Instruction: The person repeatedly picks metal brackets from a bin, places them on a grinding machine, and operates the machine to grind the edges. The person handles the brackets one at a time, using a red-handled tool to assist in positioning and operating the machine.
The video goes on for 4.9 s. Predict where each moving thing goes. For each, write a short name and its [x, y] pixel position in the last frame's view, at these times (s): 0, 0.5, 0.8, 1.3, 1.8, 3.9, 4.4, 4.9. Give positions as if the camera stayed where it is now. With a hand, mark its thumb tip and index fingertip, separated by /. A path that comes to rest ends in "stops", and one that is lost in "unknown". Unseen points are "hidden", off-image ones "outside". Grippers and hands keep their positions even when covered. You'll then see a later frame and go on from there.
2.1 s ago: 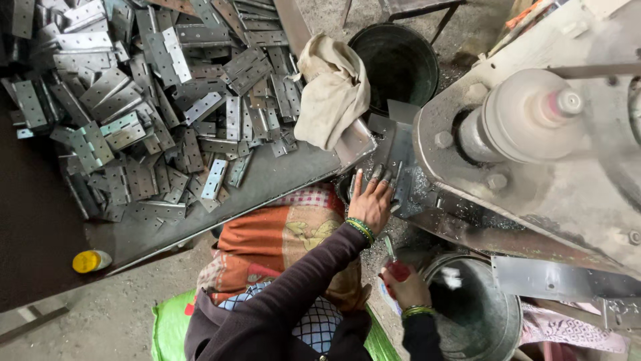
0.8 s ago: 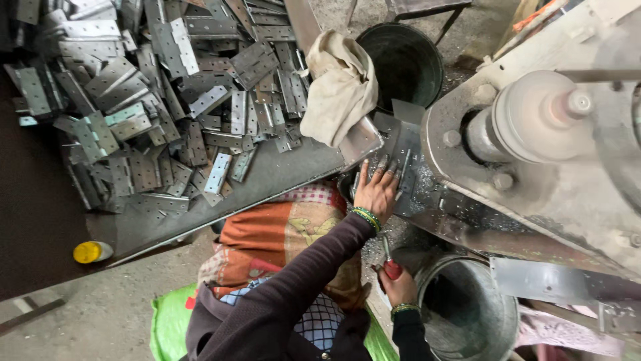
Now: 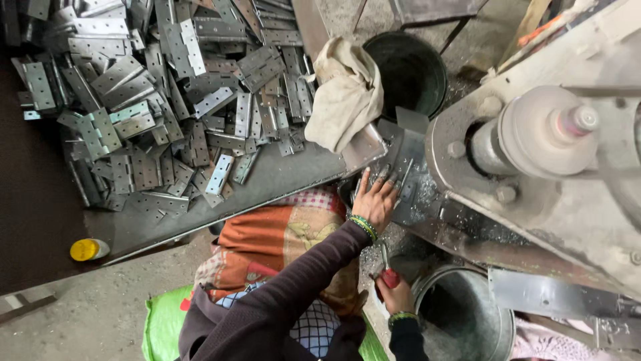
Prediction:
perforated metal hinge bracket: [402, 178] [405, 170] [408, 159] [407, 159] [408, 160] hidden hidden hidden
perforated metal hinge bracket: hidden hidden hidden hidden hidden [182, 170] [256, 162] [387, 203]
left hand: [390, 202]/[396, 186] [392, 195]/[400, 179] [396, 184]/[403, 167] [394, 189]/[399, 173] [394, 196]/[400, 182] [174, 180]/[173, 180] [258, 168]/[254, 167] [369, 209]/[361, 205]
right hand: [377, 272]/[386, 273] [373, 275]/[383, 274] [385, 278]/[396, 280] [384, 275]/[393, 284] [376, 273]/[386, 275] unknown

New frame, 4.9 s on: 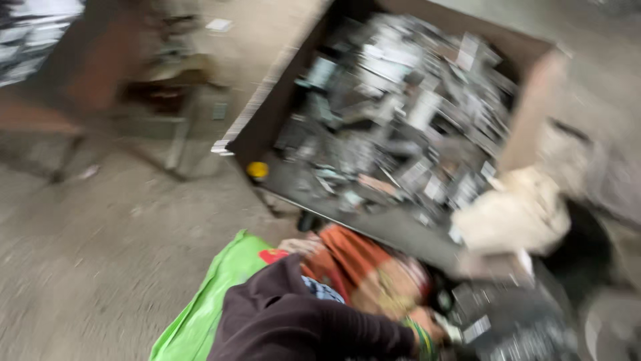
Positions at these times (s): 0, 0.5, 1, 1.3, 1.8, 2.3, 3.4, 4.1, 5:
perforated metal hinge bracket: [471, 330] [469, 332] [496, 329] [495, 330] [497, 329] [502, 324] [512, 316] [522, 299] [522, 306]
left hand: [450, 320]/[442, 310] [459, 359]/[460, 323] [481, 340]/[500, 322] [478, 340]/[496, 321] [474, 338]/[492, 320] [481, 334]/[499, 318] [484, 323]/[506, 313] [496, 314]/[516, 309] [493, 318]/[513, 310]
right hand: [413, 347]/[419, 354] outside outside outside outside outside outside outside outside

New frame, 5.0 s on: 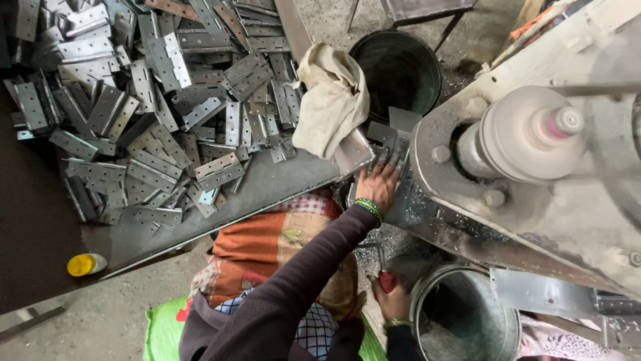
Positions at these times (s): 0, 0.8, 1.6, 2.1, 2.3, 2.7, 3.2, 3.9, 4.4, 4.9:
red-handled crank lever: [387, 281] [398, 278] [400, 277] [390, 280] [400, 277] [388, 279] [386, 279] [389, 280] [391, 281] [398, 280]
perforated metal hinge bracket: [399, 157] [390, 213] [395, 199] [395, 190] [392, 190] [391, 191] [392, 191] [394, 181] [397, 168] [398, 172]
left hand: [388, 185]/[396, 165] [375, 227]/[385, 216] [390, 214]/[391, 190] [392, 205]/[392, 180] [379, 210]/[387, 188] [380, 214]/[387, 193] [378, 216]/[386, 192] [382, 205]/[391, 186] [383, 194]/[391, 175] [382, 208]/[389, 185]
right hand: [375, 277]/[386, 276] [383, 281]/[388, 283] [386, 277]/[396, 281] [376, 280]/[391, 276] [385, 279]/[400, 281] [374, 279]/[388, 275] [374, 278]/[387, 275] [374, 278]/[385, 276] [378, 279]/[394, 278] [382, 280]/[396, 280]

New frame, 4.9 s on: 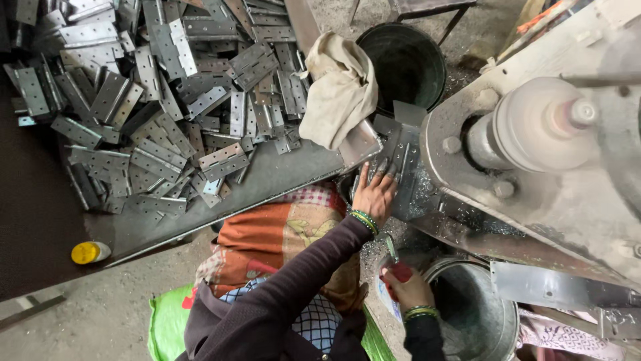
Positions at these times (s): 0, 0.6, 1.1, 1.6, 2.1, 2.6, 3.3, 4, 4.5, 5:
perforated metal hinge bracket: [403, 164] [405, 154] [404, 142] hidden hidden hidden hidden hidden hidden hidden
perforated metal hinge bracket: [223, 161] [223, 161] [223, 161] [223, 161] [218, 162] [270, 174] [398, 194] [401, 187] [400, 187] [396, 184]
left hand: [385, 200]/[393, 178] [388, 189]/[400, 165] [400, 185]/[402, 163] [277, 179]/[274, 165] [230, 155]/[226, 148] [261, 171]/[267, 166] [397, 215]/[388, 190] [381, 202]/[389, 184] stops
right hand: [384, 272]/[397, 272] [382, 271]/[393, 275] [384, 274]/[393, 275] [380, 268]/[380, 263] [381, 269]/[384, 270] [379, 268]/[384, 272] [385, 269]/[401, 266] [388, 272]/[402, 271] [380, 271]/[389, 274] [375, 270]/[388, 265]

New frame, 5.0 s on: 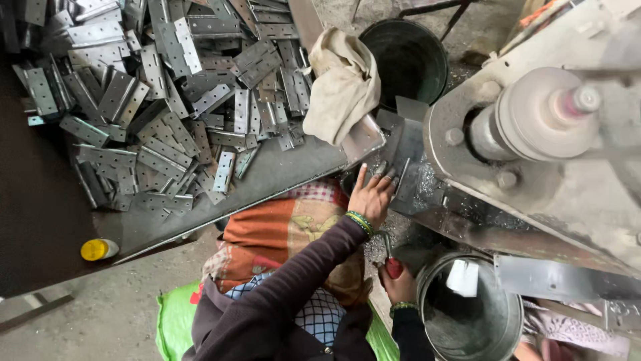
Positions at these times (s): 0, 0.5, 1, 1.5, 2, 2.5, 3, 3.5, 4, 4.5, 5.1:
red-handled crank lever: [394, 268] [396, 267] [401, 267] [409, 261] [404, 266] [396, 269] [393, 267] [406, 264] [405, 265] [409, 260] [406, 265]
perforated metal hinge bracket: [400, 178] [402, 168] [407, 168] [406, 172] [406, 169] [406, 158] [407, 148] [401, 194] [405, 182] [403, 181] [401, 175]
left hand: [384, 201]/[393, 183] [390, 189]/[398, 172] [392, 193]/[399, 173] [397, 193]/[400, 173] [399, 187]/[401, 170] [394, 178]/[401, 162] [396, 165]/[405, 149] [393, 218]/[396, 192] [412, 199]/[411, 182] [398, 203]/[396, 177] [397, 196]/[398, 173]
right hand: [379, 265]/[392, 260] [382, 267]/[395, 262] [387, 266]/[399, 268] [394, 264]/[409, 267] [390, 266]/[405, 264] [384, 267]/[395, 266] [380, 265]/[392, 262] [391, 264]/[405, 266] [389, 265]/[395, 270] [395, 263]/[407, 265] [391, 269]/[403, 270]

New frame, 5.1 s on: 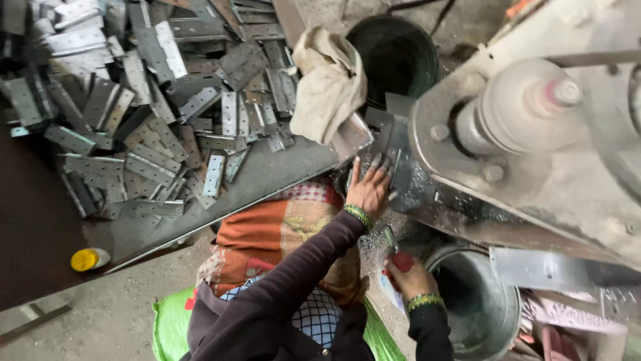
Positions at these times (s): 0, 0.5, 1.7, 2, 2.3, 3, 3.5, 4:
perforated metal hinge bracket: [393, 171] [396, 163] [399, 143] hidden hidden hidden hidden hidden
shiny perforated metal hinge bracket: [213, 175] [213, 175] [213, 175] [213, 175] [213, 175] [212, 175] [375, 194] [386, 186]
left hand: [390, 193]/[390, 170] [383, 185]/[389, 168] [385, 182]/[393, 164] [398, 183]/[396, 165] [278, 191]/[276, 172] [223, 180]/[214, 169] [366, 198]/[375, 187] [389, 206]/[387, 181]
right hand: [388, 267]/[400, 266] [384, 265]/[389, 270] [383, 265]/[395, 262] [388, 263]/[400, 262] [377, 264]/[377, 246] [389, 261]/[381, 255] [380, 266]/[388, 278] [388, 261]/[403, 263]

